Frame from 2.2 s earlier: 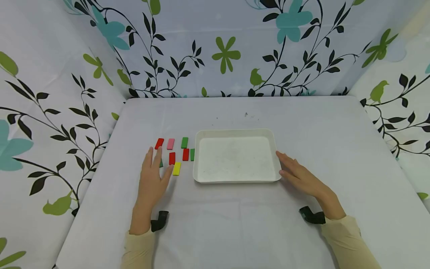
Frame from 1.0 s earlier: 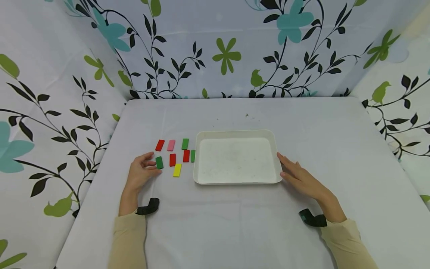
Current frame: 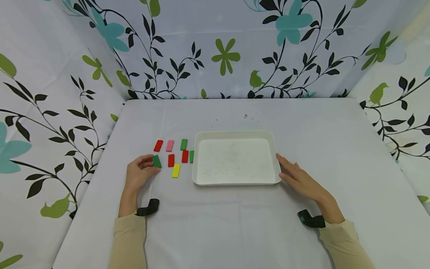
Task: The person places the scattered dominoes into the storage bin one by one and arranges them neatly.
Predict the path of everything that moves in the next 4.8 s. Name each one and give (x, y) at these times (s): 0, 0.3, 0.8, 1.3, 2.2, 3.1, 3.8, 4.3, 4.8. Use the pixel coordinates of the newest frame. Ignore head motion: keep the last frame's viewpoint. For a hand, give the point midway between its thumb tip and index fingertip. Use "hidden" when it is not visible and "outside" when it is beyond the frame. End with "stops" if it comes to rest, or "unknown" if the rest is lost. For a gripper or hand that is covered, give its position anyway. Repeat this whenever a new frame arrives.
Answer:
green domino: (157, 161) (157, 159) (184, 140) (232, 125) (264, 139) (266, 144) stops
left hand: (153, 162) (154, 158) (181, 142) (227, 127) (259, 139) (261, 144) (260, 144) (261, 142) (251, 124)

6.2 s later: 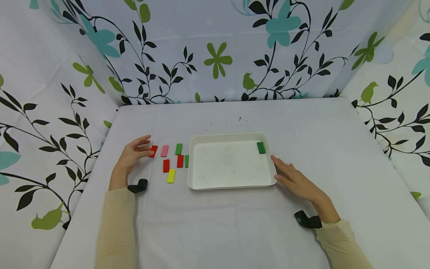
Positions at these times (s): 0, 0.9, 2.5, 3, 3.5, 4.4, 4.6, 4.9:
red domino: (153, 151) (153, 150) (170, 126) (214, 122) (240, 130) (254, 146) stops
left hand: (149, 143) (150, 150) (169, 124) (212, 121) (238, 130) (250, 147) stops

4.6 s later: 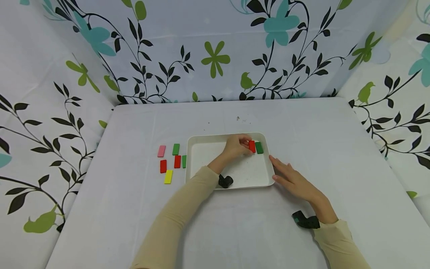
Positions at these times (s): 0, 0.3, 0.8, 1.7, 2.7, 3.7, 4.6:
left hand: (248, 147) (248, 147) (249, 147) (248, 146) (244, 131) (152, 128) (156, 148)

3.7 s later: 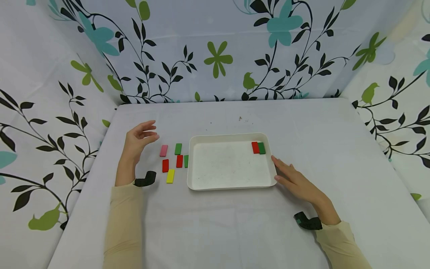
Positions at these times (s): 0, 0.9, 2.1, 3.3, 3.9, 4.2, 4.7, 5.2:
pink domino: (164, 151) (164, 151) (162, 148) (201, 119) (238, 132) (246, 142) (249, 145) (250, 147)
left hand: (155, 128) (159, 148) (159, 148) (198, 119) (235, 133) (241, 141) (245, 145) (245, 146)

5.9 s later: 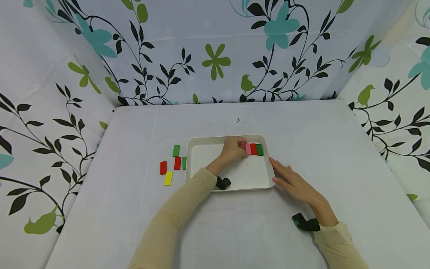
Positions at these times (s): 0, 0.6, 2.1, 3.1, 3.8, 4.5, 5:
left hand: (244, 148) (243, 148) (207, 126) (154, 147) (159, 163) stops

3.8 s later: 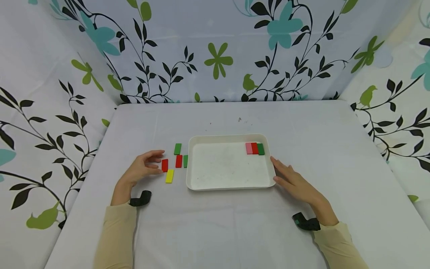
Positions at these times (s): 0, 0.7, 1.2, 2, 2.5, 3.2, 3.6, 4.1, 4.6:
red domino: (165, 165) (165, 165) (164, 165) (160, 158) (162, 144) (216, 125) (237, 131) (244, 143) (243, 146)
left hand: (160, 161) (162, 163) (162, 164) (158, 157) (160, 144) (212, 125) (233, 130) (240, 142) (239, 146)

